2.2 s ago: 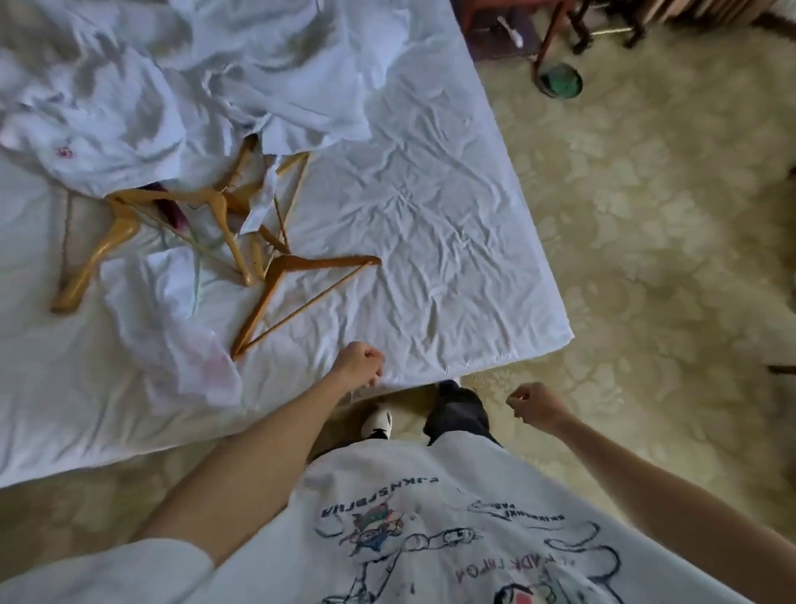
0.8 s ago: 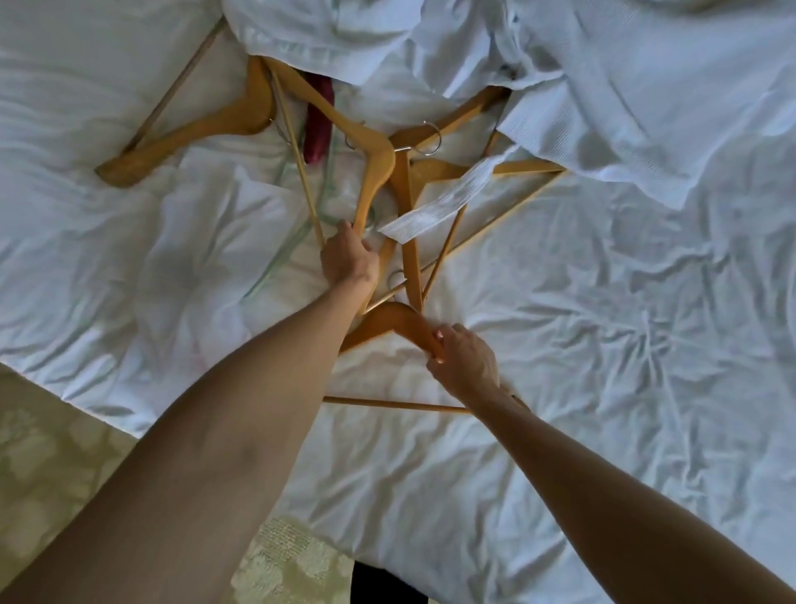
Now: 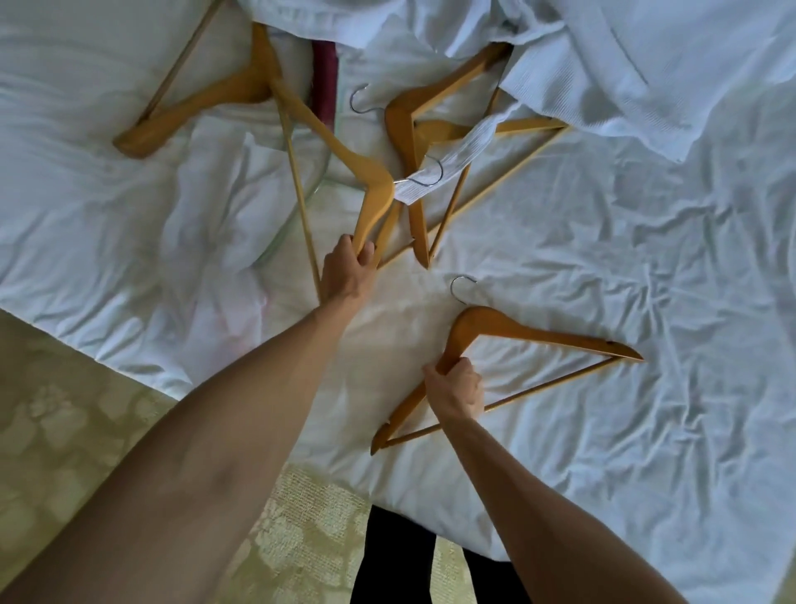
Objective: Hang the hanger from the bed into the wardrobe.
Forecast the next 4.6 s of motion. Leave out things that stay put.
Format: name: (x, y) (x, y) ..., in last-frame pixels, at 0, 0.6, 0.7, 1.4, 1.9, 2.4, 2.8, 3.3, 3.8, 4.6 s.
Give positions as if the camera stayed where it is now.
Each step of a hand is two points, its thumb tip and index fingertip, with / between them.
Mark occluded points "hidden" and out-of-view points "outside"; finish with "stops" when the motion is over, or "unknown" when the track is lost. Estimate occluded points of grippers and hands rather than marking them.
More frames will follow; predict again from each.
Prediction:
light wide-shouldered wooden hanger: (361, 181) (267, 431) (200, 556) hidden hidden hidden hidden hidden hidden hidden
dark slim wooden hanger: (485, 342) outside outside hidden hidden hidden hidden hidden hidden hidden
left hand: (368, 242)/(359, 256) (297, 343)/(324, 370) (236, 432)/(282, 442) unknown
right hand: (429, 363)/(447, 370) (463, 424)/(451, 430) (400, 525)/(395, 521) unknown

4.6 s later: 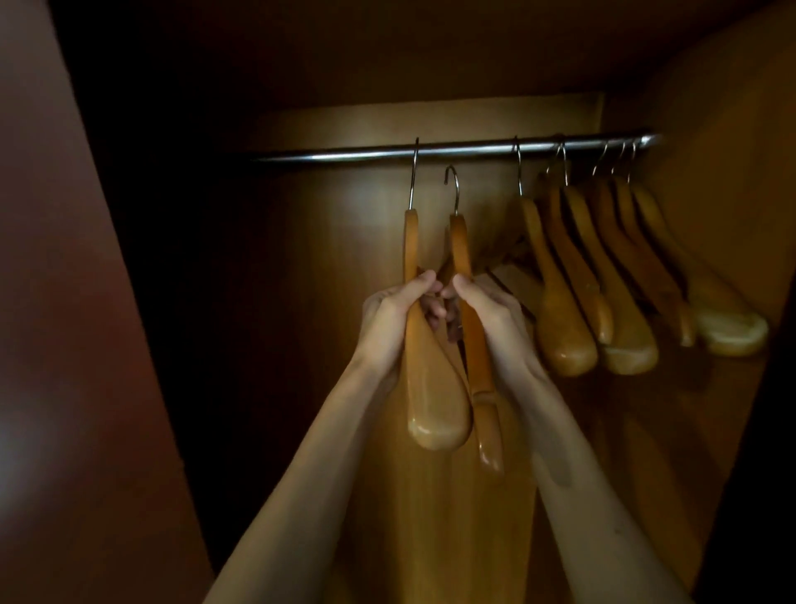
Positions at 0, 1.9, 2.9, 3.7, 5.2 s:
light wide-shouldered wooden hanger: (423, 330) (471, 284) hidden hidden hidden
dark slim wooden hanger: (473, 334) (505, 262) hidden hidden hidden
left hand: (430, 279)/(444, 301) (453, 314)/(465, 325) outside unknown
right hand: (454, 280)/(440, 297) (513, 297)/(505, 293) outside unknown

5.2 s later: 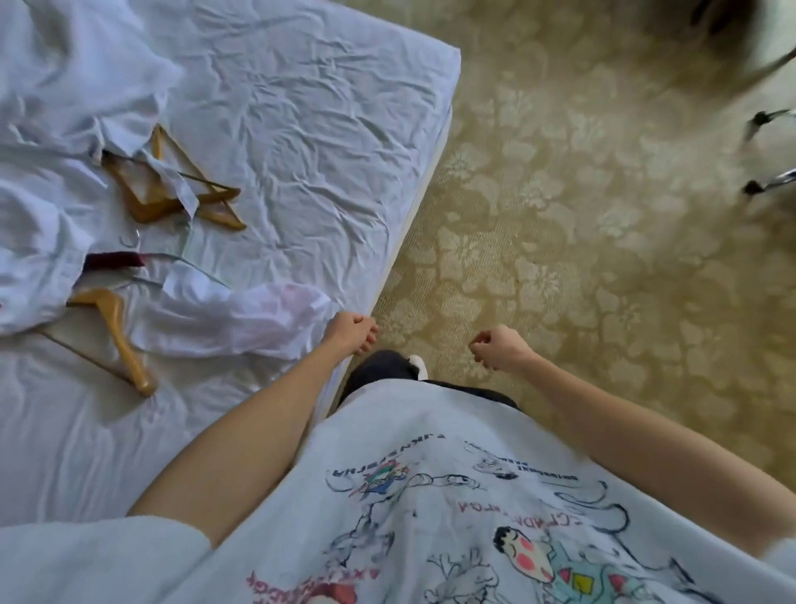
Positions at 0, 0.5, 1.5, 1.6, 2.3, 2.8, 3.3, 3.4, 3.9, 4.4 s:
light slim wooden hanger: (174, 193) (174, 193) (174, 193) (174, 193) (187, 207) (208, 175) (226, 125) (247, 132) (418, 265) outside
brown slim wooden hanger: (147, 199) (147, 199) (147, 199) (147, 199) (178, 178) (187, 126) (184, 62) (203, 69) (333, 225) outside
left hand: (369, 326)/(375, 337) (317, 269)/(321, 269) (232, 185)/(243, 188) (222, 196)/(229, 204) (226, 209)/(233, 218) (193, 148)/(210, 149) (187, 80)/(200, 77) (204, 86)/(216, 77) (393, 248)/(393, 249) outside
right hand: (475, 346)/(474, 354) (372, 191)/(369, 199) (240, 124)/(249, 134) (221, 142)/(225, 151) (235, 168)/(236, 163) (205, 123)/(202, 121) (188, 37)/(197, 49) (200, 40)/(216, 46) (355, 193)/(363, 199) outside

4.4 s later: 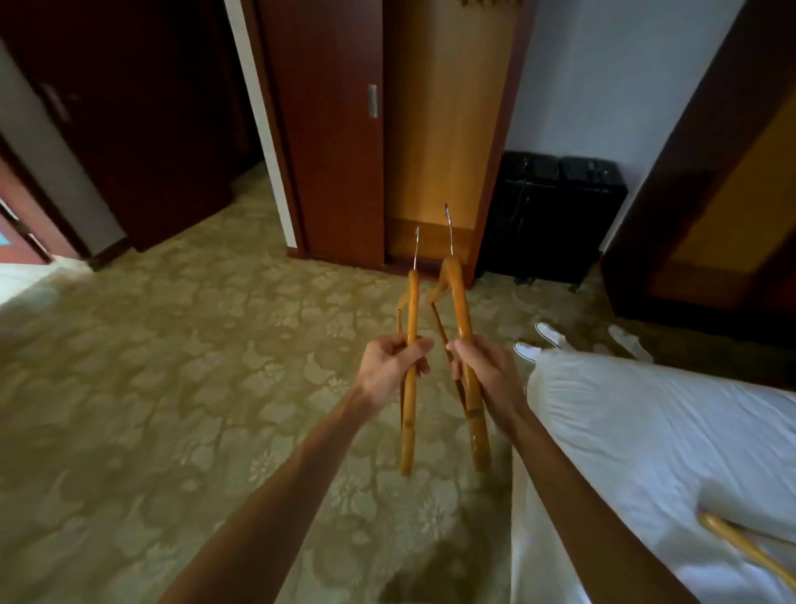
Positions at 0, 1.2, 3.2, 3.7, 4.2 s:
light slim wooden hanger: (410, 364) (392, 130) outside outside outside
brown slim wooden hanger: (466, 355) (417, 113) hidden hidden outside
left hand: (428, 341)/(427, 361) (399, 109)/(399, 126) outside outside outside
right hand: (457, 338)/(451, 359) (413, 103)/(408, 115) unknown

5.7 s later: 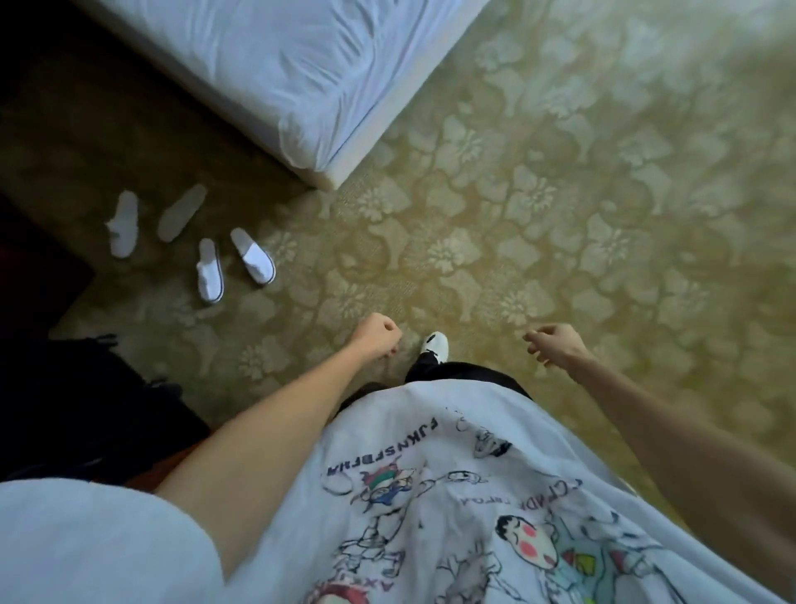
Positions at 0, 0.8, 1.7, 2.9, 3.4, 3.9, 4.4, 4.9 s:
left hand: (394, 334)/(399, 346) (396, 133)/(402, 130) outside outside outside outside outside outside
right hand: (530, 335)/(526, 344) (523, 55)/(521, 69) outside outside outside outside outside outside

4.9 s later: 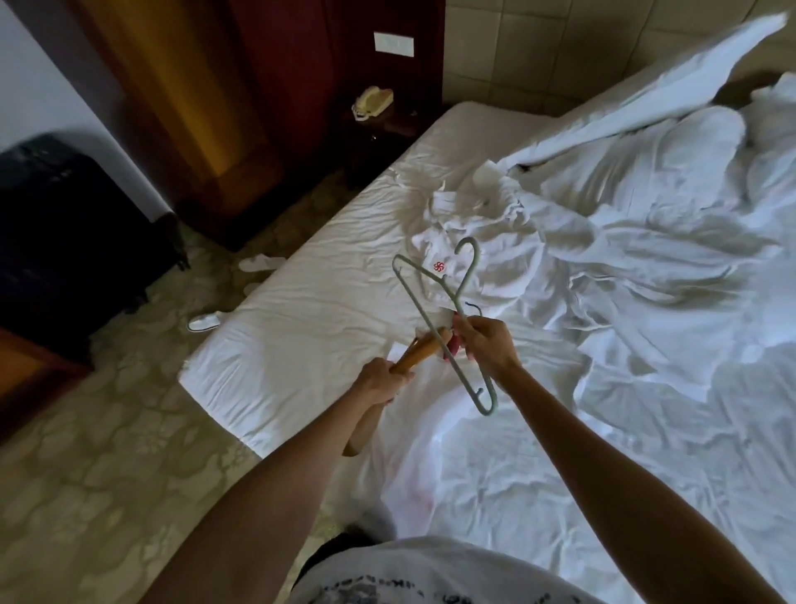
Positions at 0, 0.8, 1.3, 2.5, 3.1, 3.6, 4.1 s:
brown wide-shouldered wooden hanger: (396, 374) (339, 379) (118, 451) outside outside outside outside
pale green plastic hanger: (448, 324) (421, 361) (164, 406) outside outside outside outside
left hand: (412, 371)/(402, 381) (347, 362)/(347, 364) (108, 426)/(130, 430) outside outside outside outside
right hand: (456, 316)/(450, 338) (410, 353)/(419, 375) (145, 402)/(162, 418) outside outside outside outside

